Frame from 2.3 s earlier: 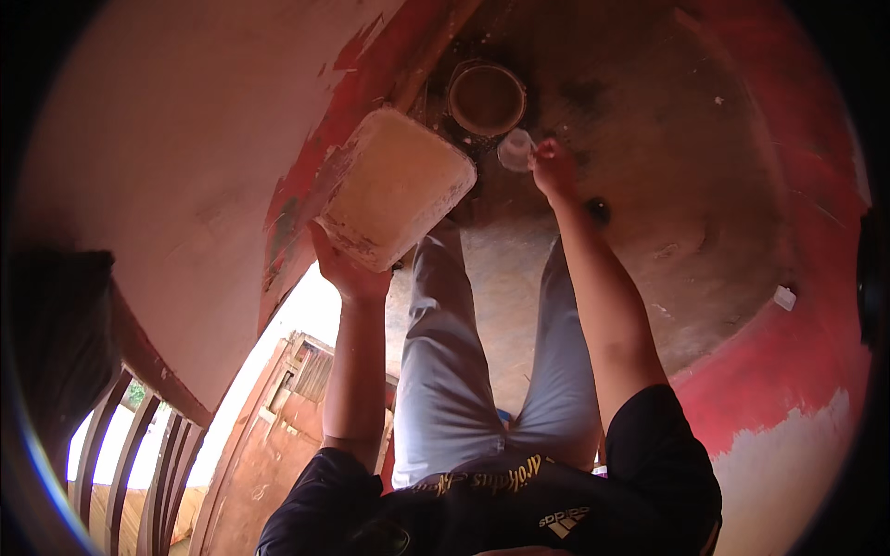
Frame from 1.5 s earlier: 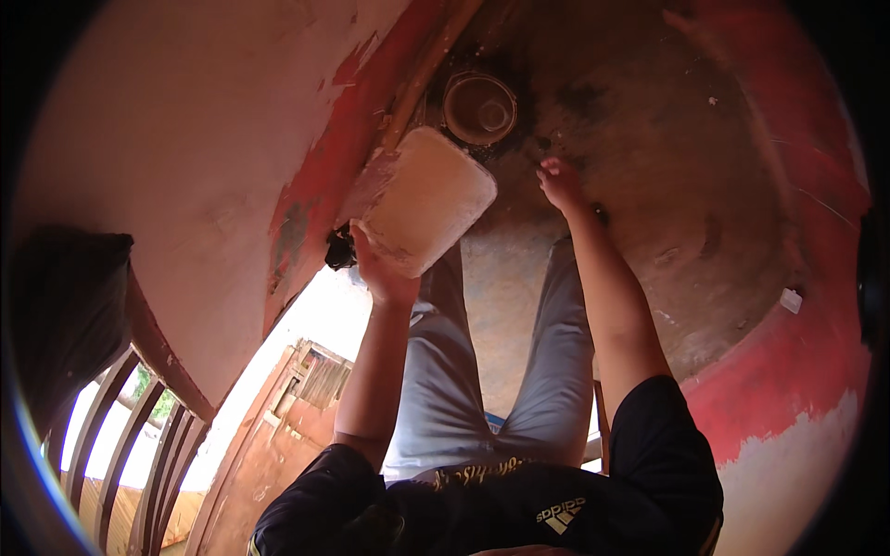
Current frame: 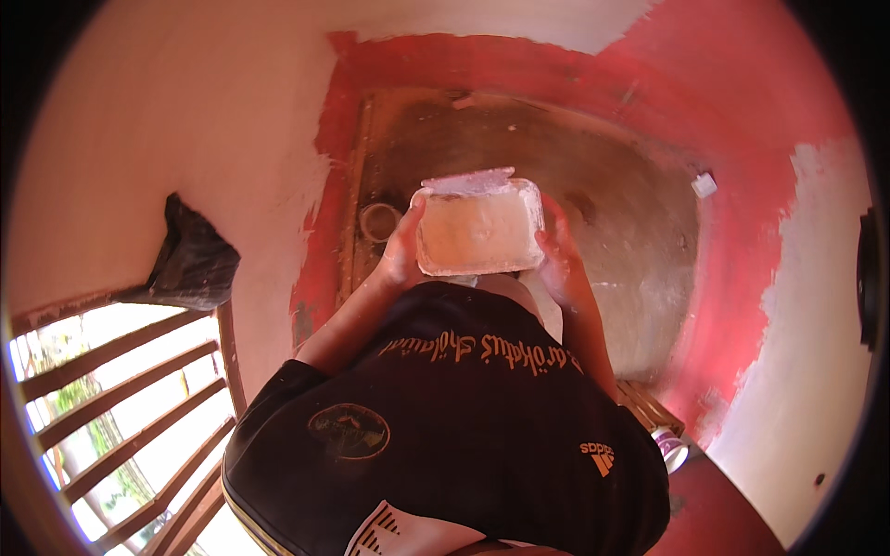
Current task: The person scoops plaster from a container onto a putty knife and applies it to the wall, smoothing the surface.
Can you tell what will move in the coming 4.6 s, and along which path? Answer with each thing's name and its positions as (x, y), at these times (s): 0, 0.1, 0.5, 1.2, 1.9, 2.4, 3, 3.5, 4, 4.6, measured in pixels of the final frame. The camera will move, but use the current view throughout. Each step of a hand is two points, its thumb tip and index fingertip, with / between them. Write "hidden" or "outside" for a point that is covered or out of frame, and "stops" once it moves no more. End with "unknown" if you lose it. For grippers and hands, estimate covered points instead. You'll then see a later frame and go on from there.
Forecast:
rectangular plastic tub of plaster: (478, 228) (525, 222) (664, 181) (767, 194) (787, 204) (791, 199) (776, 165) (767, 134) (755, 121) (750, 119)
wide plaster-coated putty knife: (469, 181) (521, 172) (689, 151) (776, 179) (789, 181) (803, 188) (793, 166) (784, 159) (777, 148) (774, 147)
left hand: (416, 193)/(461, 196) (460, 183)/(501, 187) (606, 158)/(633, 175) (766, 161)/(770, 173) (775, 176)/(786, 183) (785, 175)/(790, 176) (765, 141)/(773, 145) (748, 107)/(764, 113) (737, 99)/(750, 100) (730, 97)/(742, 98)
right hand: (540, 227)/(538, 196) (586, 228)/(583, 197) (705, 231)/(702, 211) (779, 226)/(775, 218) (813, 197)/(815, 180) (807, 190)/(806, 184) (800, 178)/(799, 172) (790, 171)/(790, 166) (786, 160)/(787, 158) (783, 161)/(787, 157)

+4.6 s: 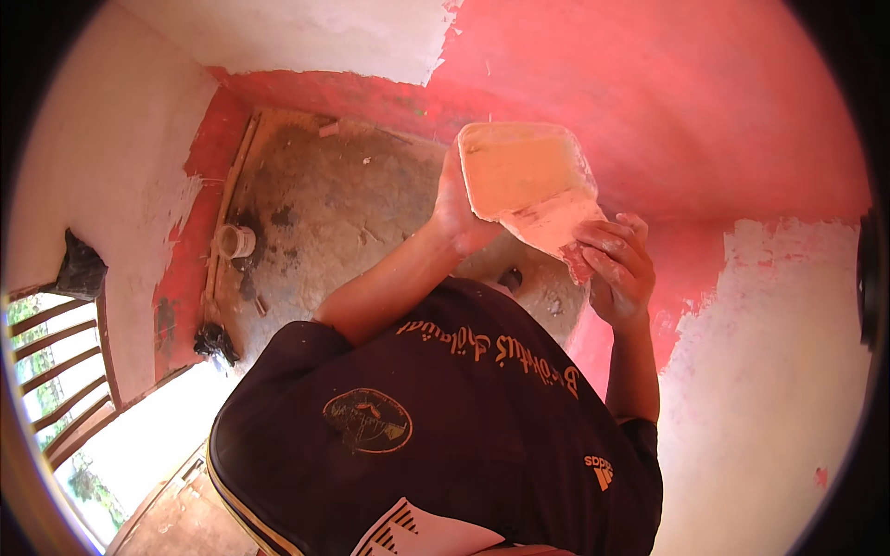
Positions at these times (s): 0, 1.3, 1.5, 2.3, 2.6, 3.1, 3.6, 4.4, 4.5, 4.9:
rectangular plastic tub of plaster: (524, 170) (525, 177) (523, 177) (510, 171) (504, 172) (512, 165) (505, 160) stops
wide plaster-coated putty knife: (556, 228) (539, 256) (530, 269) (600, 224) (583, 189) (599, 205) (580, 199) (578, 211) (577, 212) (567, 230)
left hand: (460, 134)/(518, 129) (458, 140)/(522, 140) (459, 140)/(521, 139) (456, 136)/(511, 132) (461, 141)/(512, 138) (451, 131)/(505, 130) (429, 112)/(506, 116) (425, 116)/(508, 117) stops
right hand: (585, 256)/(585, 251) (559, 288)/(565, 292) (542, 305)/(558, 309) (611, 259)/(620, 254) (611, 209)/(619, 210) (617, 229)/(625, 229) (601, 235)/(609, 238) (597, 246)/(615, 258) (596, 248)/(614, 260) (572, 265)/(603, 273)

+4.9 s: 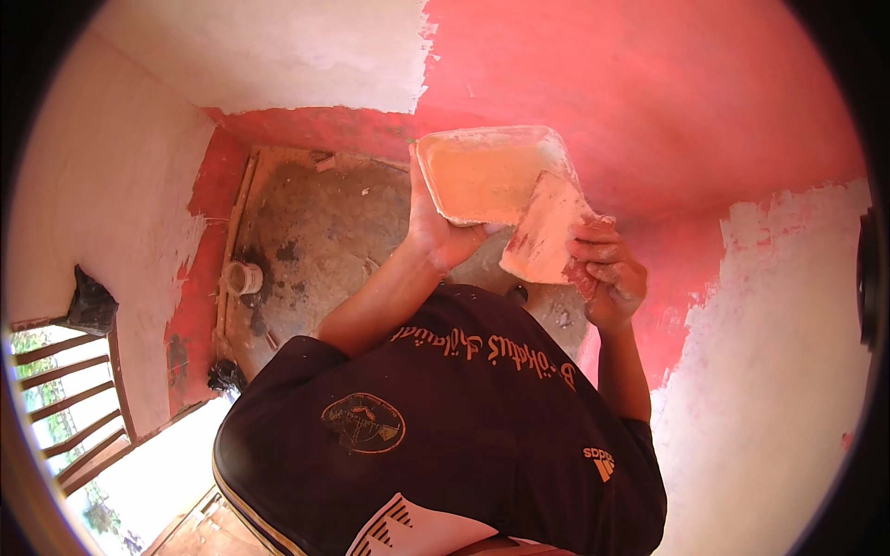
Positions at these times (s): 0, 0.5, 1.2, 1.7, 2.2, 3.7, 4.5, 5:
rectangular plastic tub of plaster: (492, 174) (497, 176) (496, 180) (500, 178) (489, 175) (493, 156) (479, 144) (489, 168)
wide plaster-coated putty knife: (552, 235) (541, 249) (532, 270) (532, 285) (626, 210) (557, 246) (570, 225) (601, 201)
left hand: (412, 146)/(485, 140) (404, 152)/(484, 143) (404, 161)/(480, 146) (409, 158)/(483, 143) (401, 158)/(472, 139) (405, 142)/(484, 125) (390, 140)/(454, 115) (399, 153)/(467, 135)
right hand: (561, 268)/(592, 271) (550, 285)/(583, 285) (547, 303)/(577, 305) (550, 323)/(573, 318) (632, 244)/(646, 243) (574, 277)/(589, 279) (593, 250)/(604, 256) (628, 228)/(629, 224)

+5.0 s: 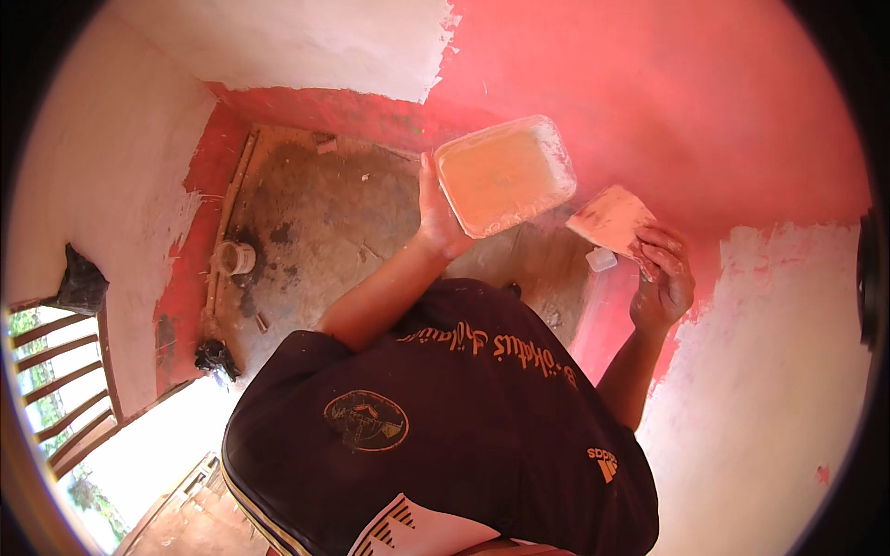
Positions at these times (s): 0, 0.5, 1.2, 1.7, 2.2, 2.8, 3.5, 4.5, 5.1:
rectangular plastic tub of plaster: (505, 175) (511, 176) hidden hidden hidden (509, 181) hidden (519, 195) (514, 199)
wide plaster-coated putty knife: (616, 222) (581, 204) (571, 211) (566, 209) (561, 211) (553, 211) (546, 211) (531, 154) (517, 163)
right hand: (640, 253)/(642, 249) (603, 205)/(583, 190) (594, 218)/(571, 199) (587, 219)/(567, 202) (588, 217)/(565, 200) (592, 213)/(572, 194) (583, 216)/(560, 196) (572, 173)/(552, 148) (557, 183)/(537, 159)

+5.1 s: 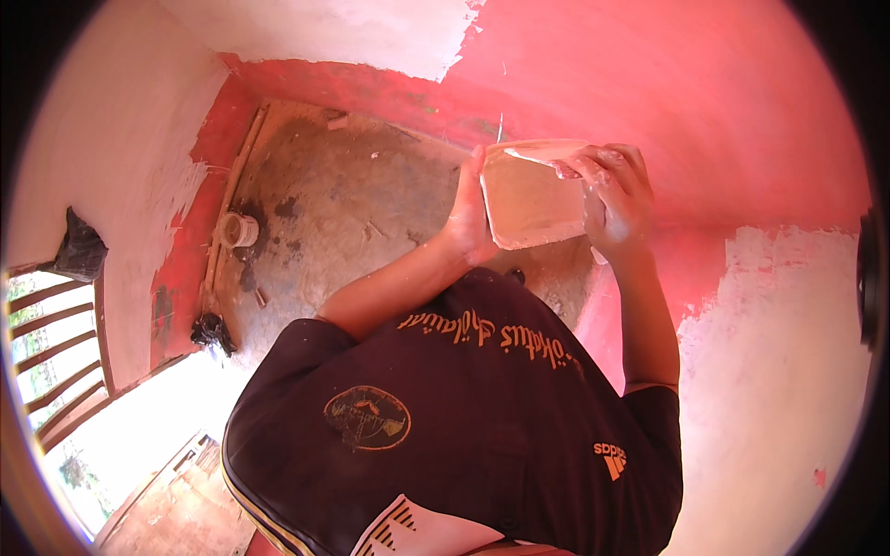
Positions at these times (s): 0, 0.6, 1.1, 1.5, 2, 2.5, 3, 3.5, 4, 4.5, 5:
rectangular plastic tub of plaster: (538, 195) (537, 201) (557, 203) (606, 205) (648, 207) (657, 218) (646, 199) (618, 143) (572, 101) (551, 109) (545, 105)
wide plaster-coated putty knife: (548, 158) (546, 171) (570, 173) (620, 183) (663, 187) (677, 210) (662, 184) (636, 116) (593, 64) (560, 69) (551, 64)
left hand: (469, 142)/(537, 149) (472, 149)/(541, 157) (493, 150)/(558, 157) (560, 151)/(611, 163) (611, 161)/(648, 169) (622, 180)/(656, 181) (607, 153)/(641, 162) (574, 93)/(616, 111) (507, 65)/(568, 73) (498, 72)/(551, 79) (488, 67)/(545, 74)
right hand: (585, 183)/(570, 157) (579, 198)/(564, 172) (605, 191)/(591, 170) (640, 202)/(632, 185) (676, 199)/(672, 186) (689, 220)/(686, 213) (673, 202)/(670, 190) (660, 138)/(653, 118) (626, 82)/(616, 62) (591, 72)/(576, 58) (582, 66)/(567, 50)

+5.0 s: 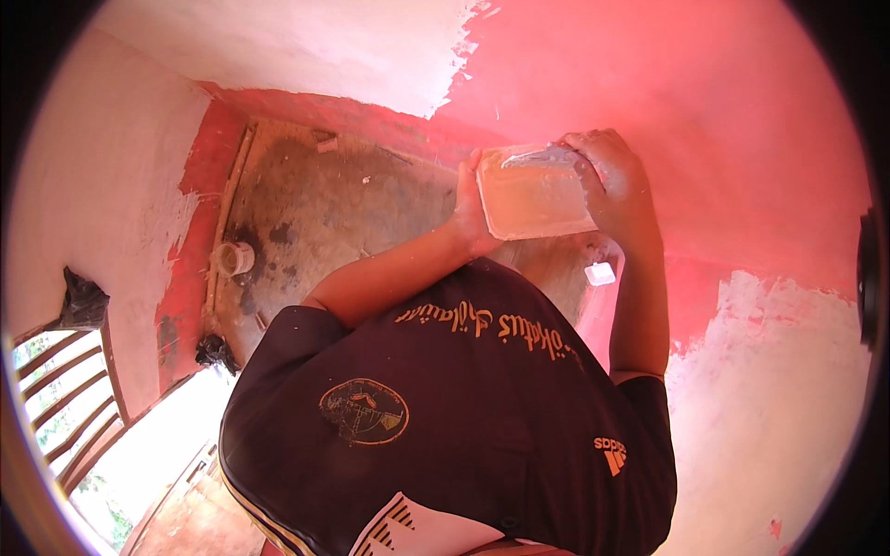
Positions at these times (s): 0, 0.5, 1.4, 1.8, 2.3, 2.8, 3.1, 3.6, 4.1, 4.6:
rectangular plastic tub of plaster: (537, 192) (529, 195) (529, 198) (533, 203) (534, 203) (528, 191) (520, 184) (514, 182) (540, 194) (578, 224)
wide plaster-coated putty knife: (545, 158) (526, 168) (532, 188) (536, 192) (535, 178) (533, 171) (521, 172) (514, 170) (556, 193) (638, 222)
left hand: (474, 146)/(539, 151) (472, 145)/(537, 151) (476, 149)/(539, 156) (482, 152)/(546, 162) (481, 150)/(548, 161) (468, 141)/(537, 148) (464, 140)/(529, 145) (455, 139)/(522, 142) (480, 148)/(546, 155) (529, 164)/(588, 182)
right hand: (582, 161)/(567, 141) (557, 179)/(534, 161) (560, 198)/(538, 181) (568, 203)/(549, 183) (571, 195)/(555, 175) (562, 195)/(547, 174) (553, 194)/(539, 177) (553, 189)/(540, 174) (587, 217)/(579, 203) (657, 255)/(652, 256)

